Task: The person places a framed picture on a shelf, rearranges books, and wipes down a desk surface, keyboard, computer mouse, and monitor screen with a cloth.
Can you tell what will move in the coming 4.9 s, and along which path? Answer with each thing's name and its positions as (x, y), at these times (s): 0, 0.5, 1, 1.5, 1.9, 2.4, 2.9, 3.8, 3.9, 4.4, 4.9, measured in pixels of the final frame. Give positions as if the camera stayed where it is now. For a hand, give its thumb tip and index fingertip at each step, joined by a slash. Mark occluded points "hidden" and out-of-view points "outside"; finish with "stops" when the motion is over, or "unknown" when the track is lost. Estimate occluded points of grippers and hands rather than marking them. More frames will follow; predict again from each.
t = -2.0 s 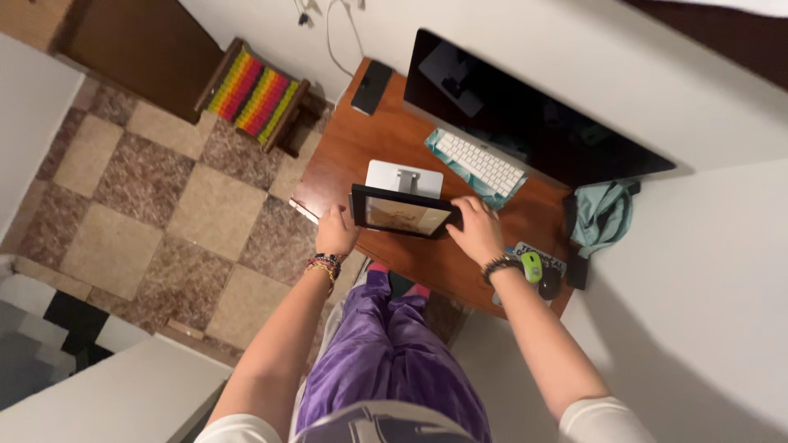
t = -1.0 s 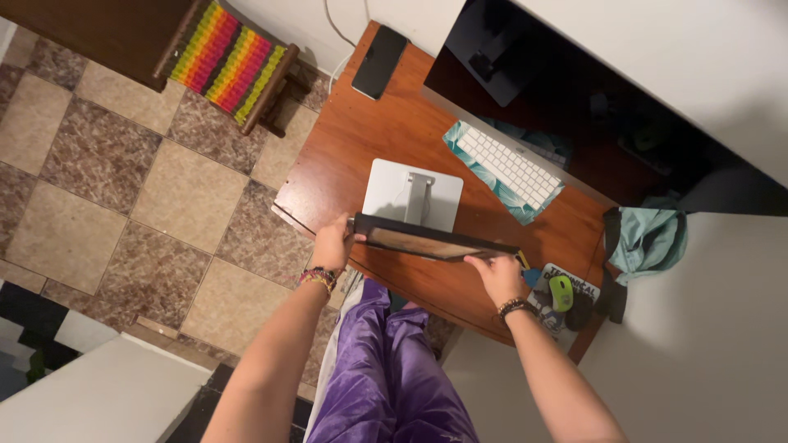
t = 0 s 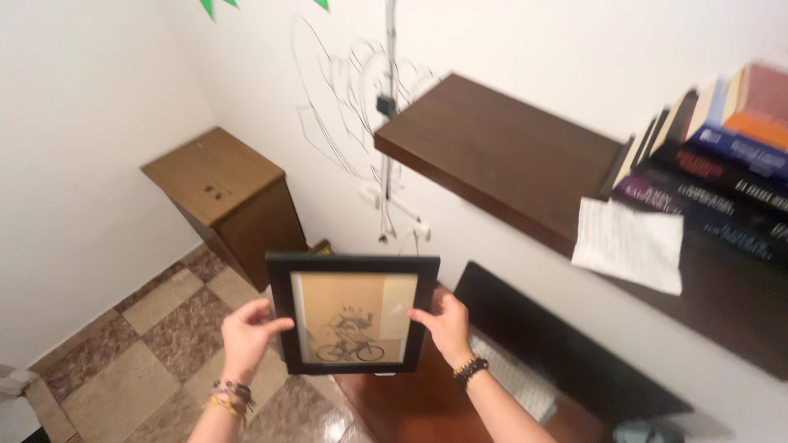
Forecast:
black-framed bicycle drawing with silver stand: (352, 315) (279, 155) outside outside outside (518, 4) outside stops
white cleaning wipe: (629, 245) (629, 245) (629, 245) (629, 245) (629, 245) (629, 245) (610, 224) outside outside (548, 93) (499, 132)
left hand: (292, 325)/(277, 307) (181, 152)/(137, 124) outside outside outside outside (460, 131)/(447, 93) (486, 180)/(495, 132) (486, 180)/(495, 131) (485, 179)/(498, 131) (489, 173)/(459, 137)
right hand: (408, 314)/(422, 304) (375, 130)/(394, 122) outside outside outside outside (574, 217)/(610, 196) outside outside (556, 105)/(544, 99) (522, 147)/(510, 135)

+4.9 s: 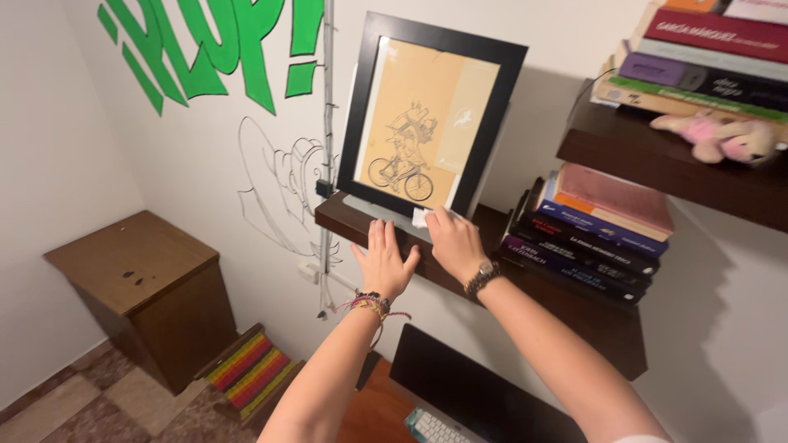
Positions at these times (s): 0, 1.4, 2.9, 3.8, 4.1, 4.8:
white cleaning wipe: (422, 218) (366, 29) (460, 288) (461, 411) outside outside
left hand: (417, 250)/(392, 222) (415, 249)/(396, 213) (419, 263)/(406, 242) (448, 411)/(448, 393) outside outside
right hand: (439, 229)/(430, 220) (369, 36)/(371, 32) (457, 270)/(459, 263) (457, 422)/(474, 395) outside outside

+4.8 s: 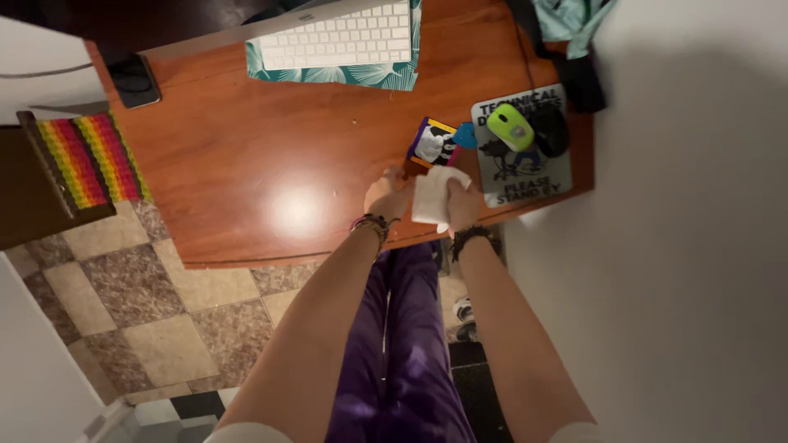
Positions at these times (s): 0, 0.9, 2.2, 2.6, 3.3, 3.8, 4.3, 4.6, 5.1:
white cleaning wipe: (437, 197) (418, 217) hidden hidden hidden hidden hidden hidden hidden
small colorful handprint frame with blue heart: (435, 144) (387, 184) hidden hidden hidden hidden hidden hidden hidden
left hand: (415, 179)/(402, 172) (361, 175)/(361, 165) unknown
right hand: (439, 177)/(454, 177) (418, 195)/(433, 190) unknown

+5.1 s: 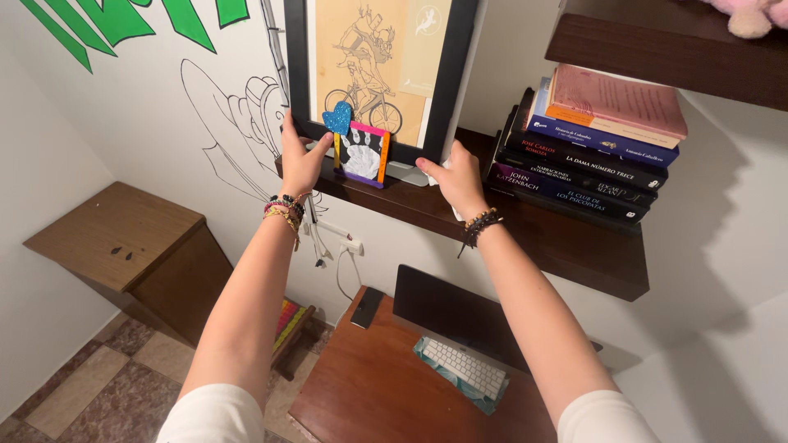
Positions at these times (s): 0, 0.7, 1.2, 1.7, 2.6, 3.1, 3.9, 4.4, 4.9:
white cleaning wipe: (443, 178) (487, 168) (464, 208) (542, 225) (545, 339) (564, 317) (559, 342) (588, 424) outside
small pink plush toy: (751, 15) (751, 15) (751, 15) (751, 15) (751, 15) (751, 15) outside (660, 356) (629, 383)
left hand: (331, 131)/(287, 105) (318, 160)/(269, 137) (399, 288)/(368, 258) (447, 296)/(430, 252) (552, 320)/(540, 322) (567, 291)/(544, 295) (779, 17)/outside (621, 374)/(627, 345) (594, 379)/(604, 371)
right hand: (427, 163)/(442, 152) (474, 168)/(500, 136) (424, 226)/(414, 198) (503, 230)/(494, 203) (567, 319)/(551, 315) (554, 335)/(553, 295) (553, 363)/(549, 329) outside outside

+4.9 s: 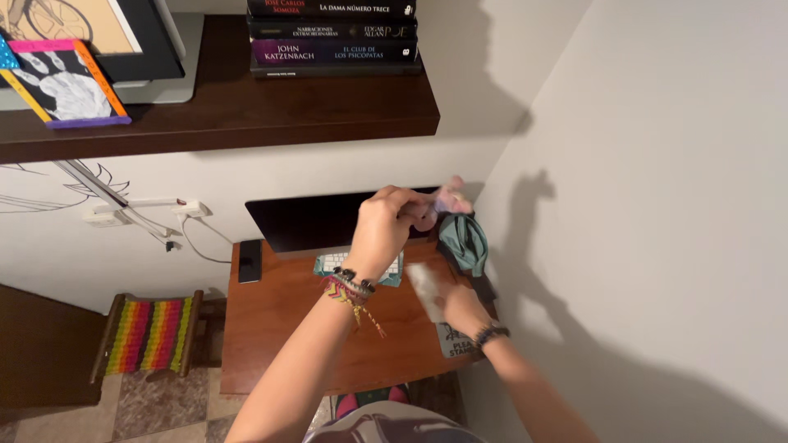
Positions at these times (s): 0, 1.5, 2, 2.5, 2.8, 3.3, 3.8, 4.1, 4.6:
white cleaning wipe: (427, 290) (448, 259) (440, 244) (374, 265) (366, 295) (382, 323) (401, 328) (396, 329) (380, 344)
small pink plush toy: (441, 203) outside outside hidden hidden hidden hidden hidden hidden
left hand: (417, 214)/(421, 203) outside outside (393, 291)/(364, 276) (374, 298)/(370, 303) (367, 317)/(374, 324) (395, 320)/(399, 325) (389, 319)/(393, 318) (378, 345)/(379, 346)
right hand: (428, 305)/(440, 303) (457, 265)/(465, 279) (447, 254)/(444, 266) (388, 294)/(384, 285) (360, 330)/(370, 324) (395, 331)/(403, 335) (411, 340)/(413, 327) (409, 339)/(413, 340) (378, 360)/(387, 345)

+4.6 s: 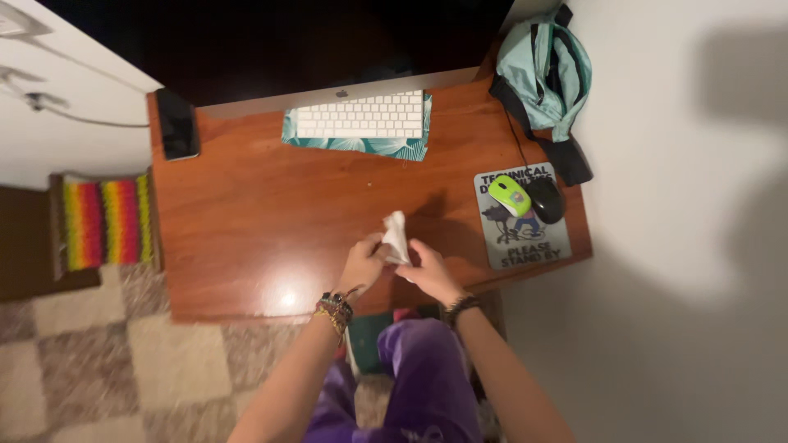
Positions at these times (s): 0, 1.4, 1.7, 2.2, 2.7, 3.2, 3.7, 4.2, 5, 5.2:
white cleaning wipe: (395, 239) (309, 344) (318, 333) (321, 298) (362, 237) (367, 229) stops
stool with green star-patterned top: (373, 340) (373, 340) (373, 340) (373, 340) (373, 340) (373, 340) (468, 315) (460, 287) hidden hidden
left hand: (391, 246)/(393, 246) (301, 337)/(307, 341) (309, 324)/(314, 325) (287, 293)/(293, 291) (323, 236)/(323, 236) (403, 329)/(406, 322) (424, 316)/(430, 294) (427, 290)/(428, 263) (419, 320)/(425, 317) (389, 294)/(394, 290)
right hand: (391, 269)/(406, 244) (294, 356)/(307, 344) (313, 339)/(324, 327) (331, 299)/(336, 302) (388, 246)/(395, 253) (450, 302)/(448, 304) (484, 346)/(496, 356) (463, 312)/(486, 322) (430, 310)/(426, 303) (400, 286)/(400, 278)

